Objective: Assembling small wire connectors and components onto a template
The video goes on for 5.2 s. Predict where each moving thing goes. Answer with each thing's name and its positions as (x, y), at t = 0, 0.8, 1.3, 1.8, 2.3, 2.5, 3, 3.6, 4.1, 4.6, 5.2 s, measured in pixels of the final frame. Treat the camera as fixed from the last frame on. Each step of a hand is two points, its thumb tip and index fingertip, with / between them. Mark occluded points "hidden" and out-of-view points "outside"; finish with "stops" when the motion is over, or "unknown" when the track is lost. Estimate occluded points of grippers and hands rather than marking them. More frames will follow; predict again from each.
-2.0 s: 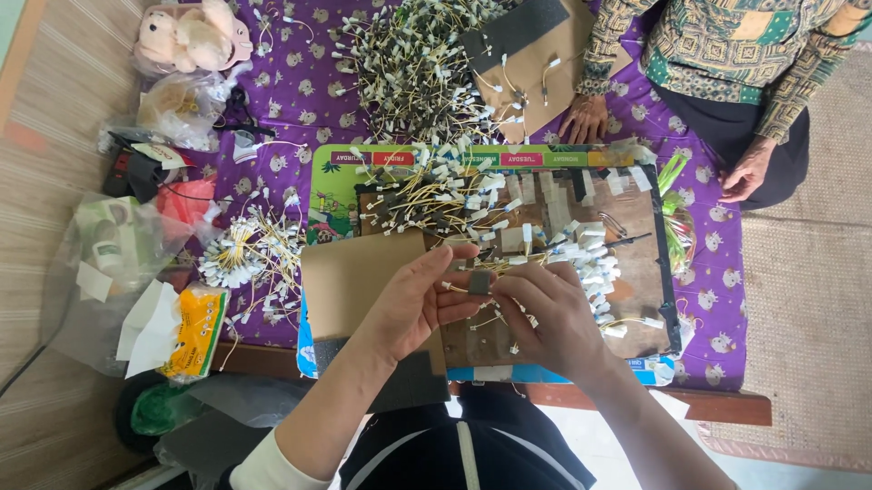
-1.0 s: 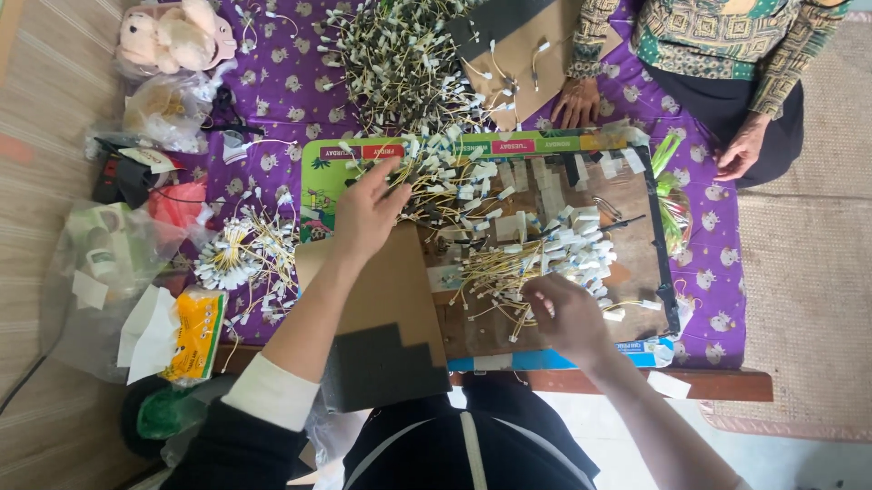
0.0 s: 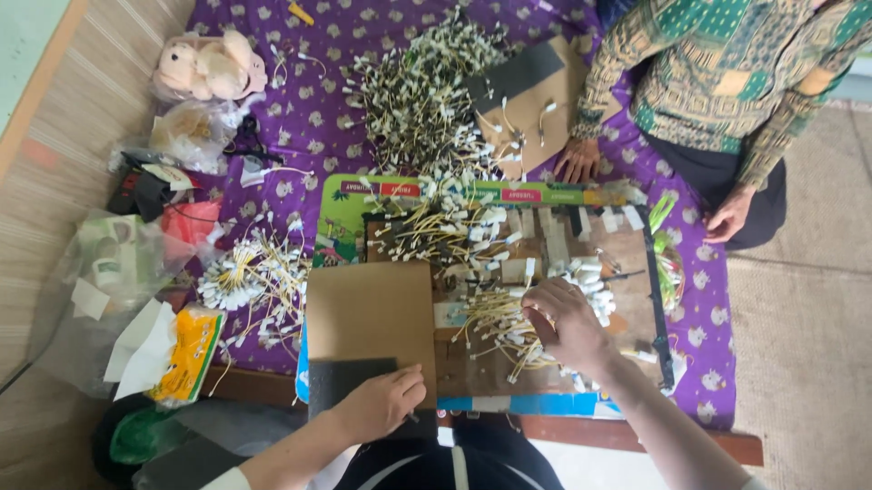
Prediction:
yellow wire with white connectors: (526, 289) (467, 263) (479, 277) (477, 278) (478, 267) (479, 292) (478, 308) (485, 317) (422, 223) hidden hidden
small black foam strip: (410, 412) (442, 352) (471, 286) (470, 283) (474, 279) (476, 275) (478, 307) (485, 316) hidden hidden hidden
left hand: (405, 396)/(412, 402) (443, 360)/(433, 354) (475, 296)/(466, 298) (475, 279)/(464, 292) (470, 294)/(493, 315) (440, 264)/(483, 285) (485, 317)/(478, 287) (486, 344)/(488, 270) (437, 219)/(435, 205) (414, 405)/(434, 377) (405, 392)/(405, 389)
right hand: (529, 308)/(522, 310) (461, 277)/(458, 276) (488, 282)/(476, 265) (488, 284)/(480, 268) (492, 271)/(485, 272) (492, 294)/(488, 294) (495, 317)/(491, 318) (498, 325)/(499, 333) (537, 292)/(535, 285) (533, 366)/(515, 355) (510, 300)/(503, 294)

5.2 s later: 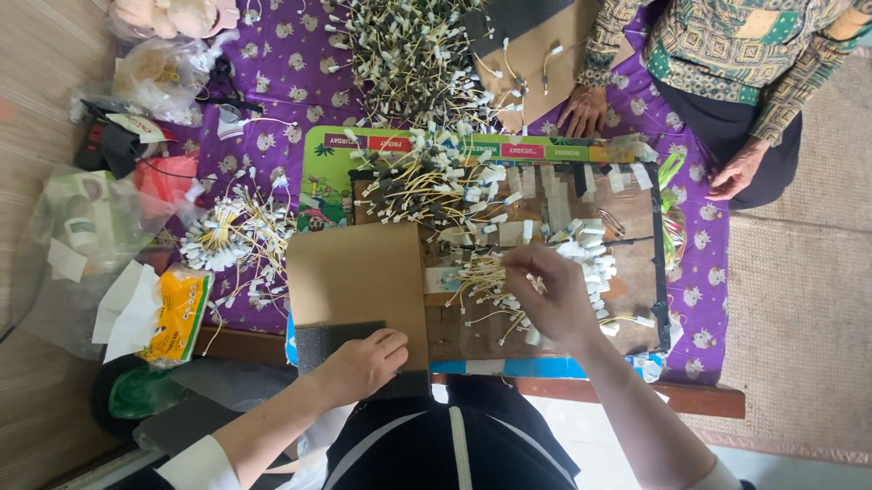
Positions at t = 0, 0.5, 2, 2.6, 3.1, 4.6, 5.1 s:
yellow wire with white connectors: (501, 253) (480, 220) (479, 227) (479, 258) (479, 270) (408, 185) hidden
small black foam strip: hidden (433, 330) (474, 237) (476, 260) (476, 267) hidden hidden
left hand: (397, 362)/(397, 359) (425, 346)/(413, 339) (440, 227)/(485, 254) (481, 280)/(479, 246) (456, 255)/(465, 225) (413, 222)/(408, 185) (375, 344)/(388, 322)
right hand: (509, 272)/(501, 265) (476, 246)/(476, 246) (495, 234)/(489, 229) (495, 264)/(488, 263) (495, 277)/(491, 275) (508, 283)/(506, 285) (473, 289)/(481, 294)

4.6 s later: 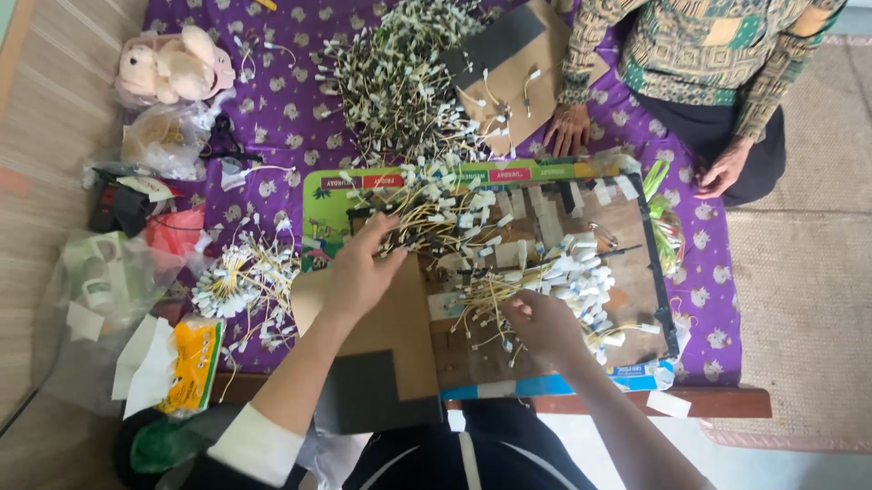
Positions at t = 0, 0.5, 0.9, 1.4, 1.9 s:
yellow wire with white connectors: hidden (477, 302) (476, 287) (464, 270) (464, 275)
small black foam strip: hidden hidden (383, 379) (429, 319) (458, 285)
left hand: (408, 257)/(399, 223) (384, 379)/(394, 357) (382, 384)/(388, 364) (431, 338)/(419, 315) (461, 295)/(459, 293)
right hand: (507, 306)/(506, 308) (475, 315)/(484, 319) (479, 296)/(478, 288) (472, 283)/(469, 276) (475, 283)/(466, 253)

